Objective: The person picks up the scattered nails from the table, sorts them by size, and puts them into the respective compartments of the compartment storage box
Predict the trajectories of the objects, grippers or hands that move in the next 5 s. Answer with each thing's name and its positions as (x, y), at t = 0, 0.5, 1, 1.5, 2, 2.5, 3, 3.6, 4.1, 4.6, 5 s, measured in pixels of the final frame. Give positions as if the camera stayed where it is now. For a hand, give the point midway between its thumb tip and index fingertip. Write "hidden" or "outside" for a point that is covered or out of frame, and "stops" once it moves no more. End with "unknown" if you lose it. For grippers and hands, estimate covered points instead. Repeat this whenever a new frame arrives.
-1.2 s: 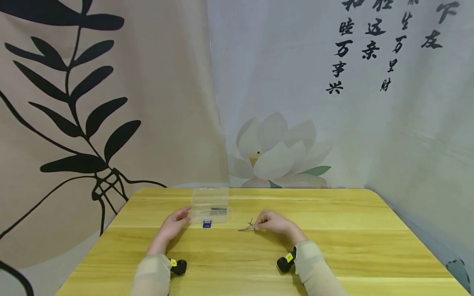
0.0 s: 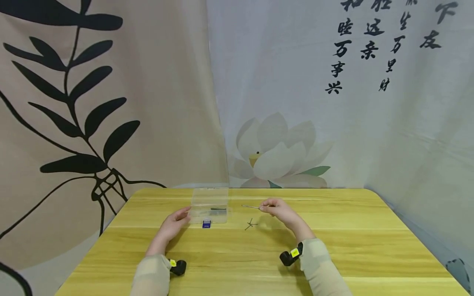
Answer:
long dark nail: (250, 206) (245, 206) (233, 198) (220, 202) (213, 205) (210, 208) hidden hidden hidden hidden hidden
right hand: (255, 208) (249, 206) (236, 199) (223, 201) (215, 204) (210, 205) (228, 202) (248, 211) (246, 218) stops

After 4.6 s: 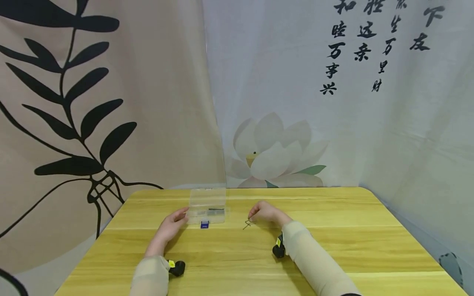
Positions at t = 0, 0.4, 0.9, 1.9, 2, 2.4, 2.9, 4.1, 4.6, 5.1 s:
small dark nail: (249, 220) (248, 221) (247, 220) (247, 217) (247, 217) (247, 213) (248, 206) (233, 203) (224, 209) (219, 214)
right hand: (245, 219) (245, 220) (245, 218) (244, 217) (245, 215) (244, 210) (244, 204) (228, 201) (220, 207) (216, 214)

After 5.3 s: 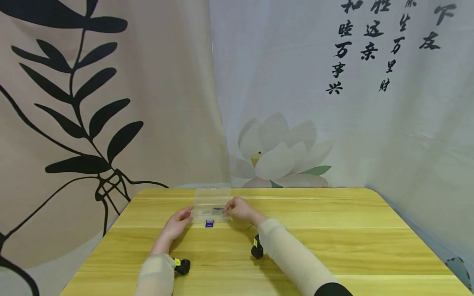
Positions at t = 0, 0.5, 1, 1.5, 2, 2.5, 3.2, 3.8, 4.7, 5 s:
small dark nail: (257, 223) (257, 223) (257, 223) (257, 224) (256, 224) (256, 223) (255, 219) (256, 217) (253, 201) (249, 196)
right hand: (220, 213) (233, 211) (251, 219) (254, 223) (253, 224) (253, 223) (254, 219) (255, 217) (252, 203) (247, 198)

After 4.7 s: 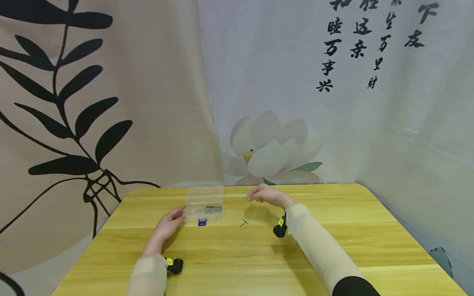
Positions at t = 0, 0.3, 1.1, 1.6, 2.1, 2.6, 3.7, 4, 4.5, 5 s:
small dark nail: (246, 198) (242, 194) (223, 204) (217, 209) (216, 212) hidden hidden hidden hidden hidden
right hand: (245, 201) (239, 196) (219, 206) (214, 209) (211, 212) (222, 207) (241, 222) stops

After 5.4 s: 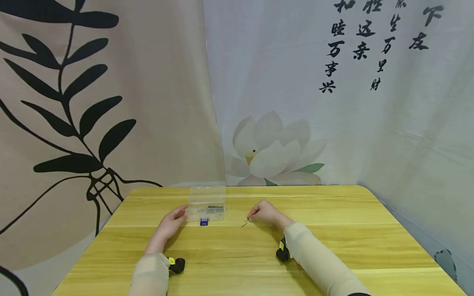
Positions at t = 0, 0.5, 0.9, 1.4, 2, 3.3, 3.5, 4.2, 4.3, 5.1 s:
small dark nail: (247, 220) (247, 221) (247, 211) (248, 196) (248, 191) (224, 205) (222, 206) (220, 210) (220, 211) hidden
right hand: (244, 219) (244, 218) (244, 208) (245, 195) (244, 190) (220, 203) (219, 205) (216, 209) (216, 209) (234, 210)

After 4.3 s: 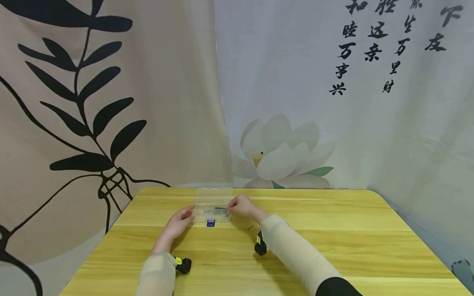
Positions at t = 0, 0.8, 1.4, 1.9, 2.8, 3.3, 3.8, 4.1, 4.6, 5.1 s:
small dark nail: (250, 227) (250, 227) (251, 227) (250, 228) (252, 226) (254, 214) (255, 204) (256, 204) (254, 204) (244, 204)
right hand: (223, 211) (242, 212) (248, 225) (248, 226) (248, 224) (249, 213) (251, 202) (251, 202) (250, 203) (240, 202)

